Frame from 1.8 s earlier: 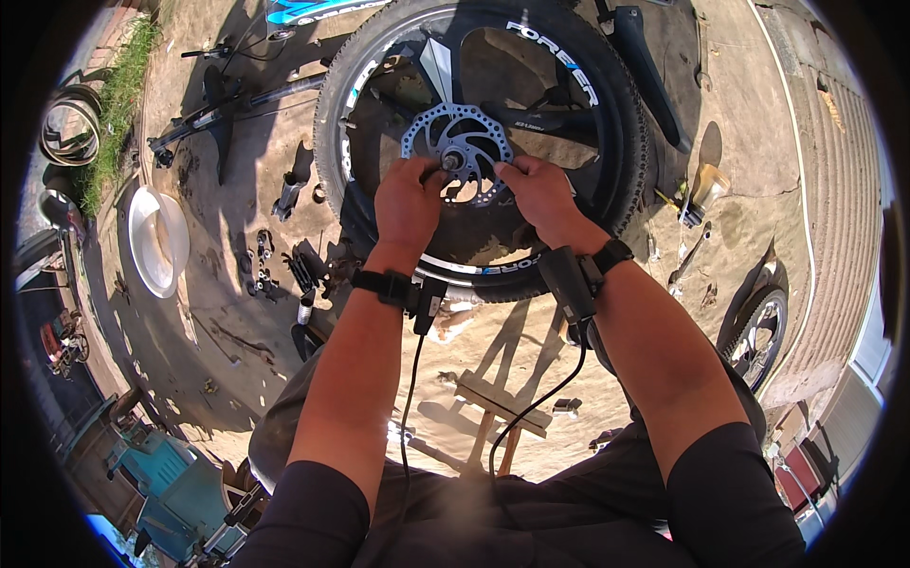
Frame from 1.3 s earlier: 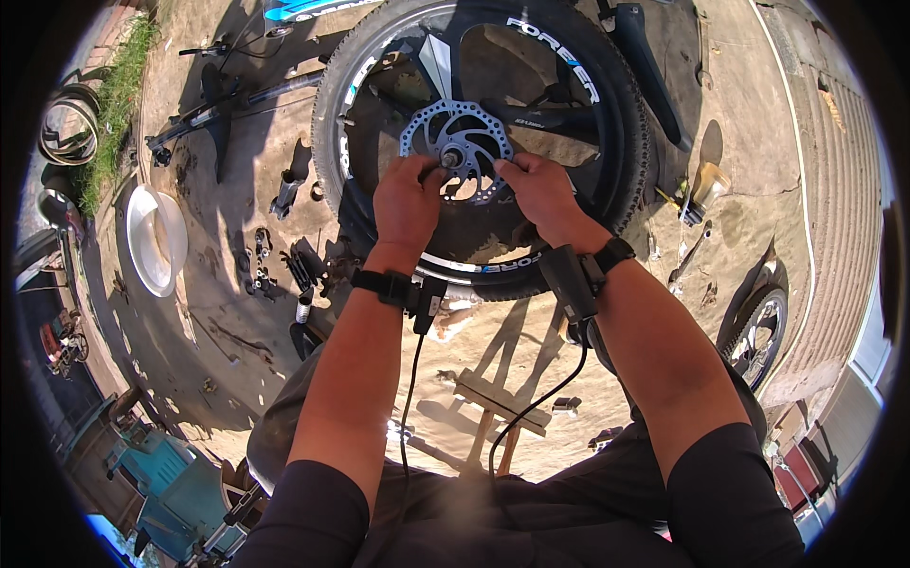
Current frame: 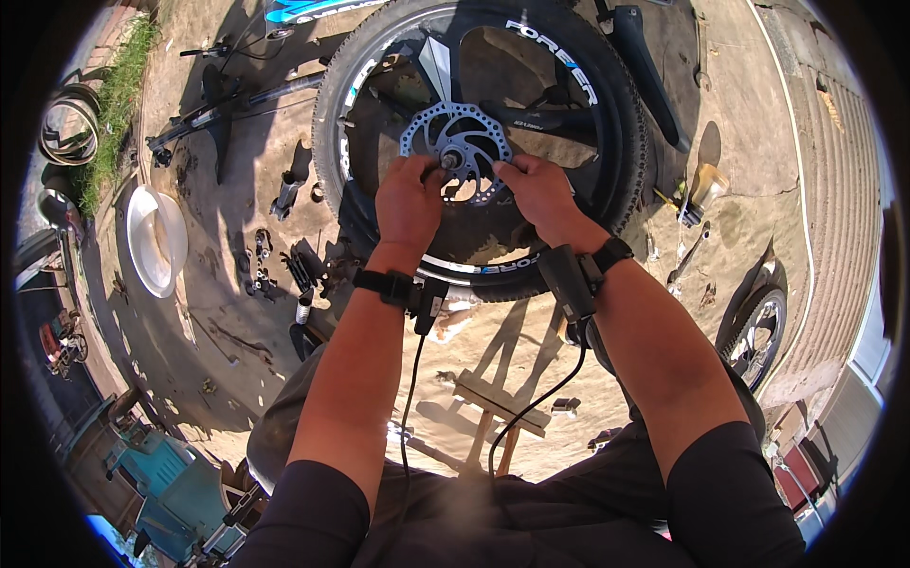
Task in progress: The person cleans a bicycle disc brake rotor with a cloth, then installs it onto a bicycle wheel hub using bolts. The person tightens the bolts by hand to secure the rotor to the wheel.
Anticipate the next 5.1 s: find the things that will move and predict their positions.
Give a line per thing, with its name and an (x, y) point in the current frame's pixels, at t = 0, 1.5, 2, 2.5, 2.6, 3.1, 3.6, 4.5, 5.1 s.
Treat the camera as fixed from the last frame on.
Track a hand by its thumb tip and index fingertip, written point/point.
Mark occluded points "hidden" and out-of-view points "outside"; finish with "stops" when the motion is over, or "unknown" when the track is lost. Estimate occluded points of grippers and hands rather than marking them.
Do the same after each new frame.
handful of small bolts: hidden hidden hidden hidden hidden (465, 430) (420, 470) (362, 514) (363, 484)
left hand: (439, 173)/(432, 165) (441, 173)/(435, 165) (437, 173)/(432, 164) (388, 186)/(378, 168) (366, 195)/(354, 175) (362, 402)/(411, 405) (341, 448)/(392, 485) (318, 480)/(384, 500) (344, 453)/(402, 466)
right hand: (496, 165)/(505, 182) (497, 165)/(504, 181) (497, 165)/(501, 180) (525, 183)/(525, 186) (528, 206)/(520, 199) (444, 404)/(416, 392) (352, 530)/(335, 519) (540, 308)/(518, 279) (502, 140)/(505, 128)

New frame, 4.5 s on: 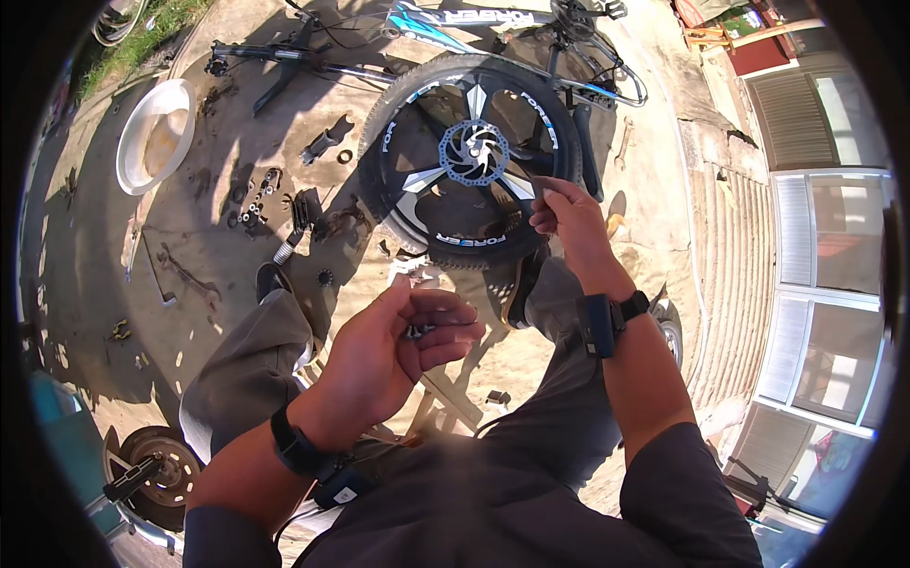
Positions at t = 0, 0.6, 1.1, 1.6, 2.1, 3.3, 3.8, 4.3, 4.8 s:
handful of small bolts: (418, 331) (418, 304) (418, 292) (417, 291) (416, 290) (421, 282) hidden hidden hidden
left hand: (396, 271)/(454, 299) (412, 266)/(458, 287) (407, 259)/(448, 281) unknown
right hand: (550, 191)/(535, 184) (504, 152)/(505, 148) (503, 150)/(506, 149) (504, 152)/(507, 151) (504, 151)/(509, 150) (487, 156)/(488, 148) stops

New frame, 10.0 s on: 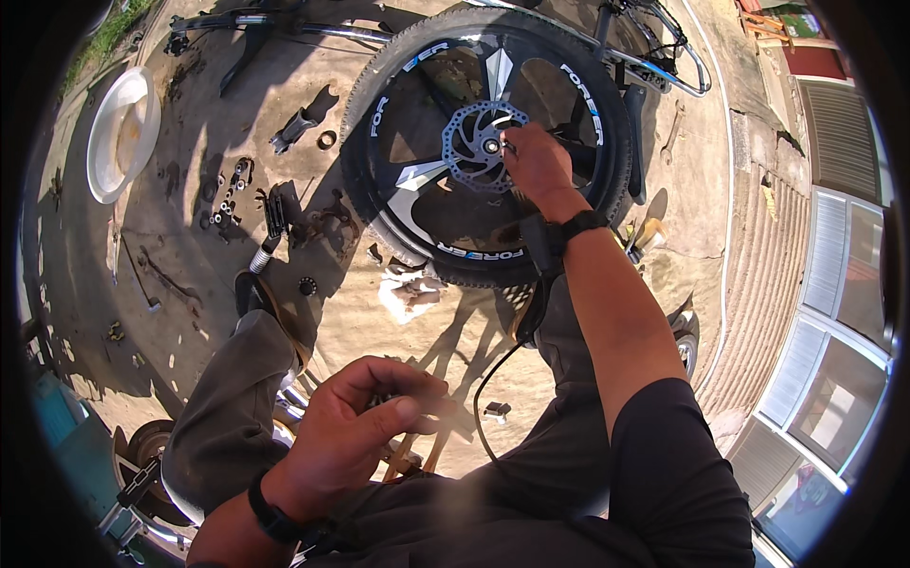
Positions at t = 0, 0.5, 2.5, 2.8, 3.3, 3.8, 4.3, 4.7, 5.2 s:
black bicycle wheel with knobby tire: (485, 146) (484, 145) (525, 423) (483, 421) (447, 399) (441, 394) (434, 417) stops
silver disc brake rotor: (486, 146) (486, 146) (412, 461) (391, 445) (376, 416) (374, 410) (368, 421) stops
right hand: (503, 147)/(508, 138) (576, 122)/(594, 105) (662, 442)/(713, 377) (597, 441)/(656, 377) (544, 421)/(611, 374) (524, 428)/(597, 376) (513, 450)/(581, 404) stops

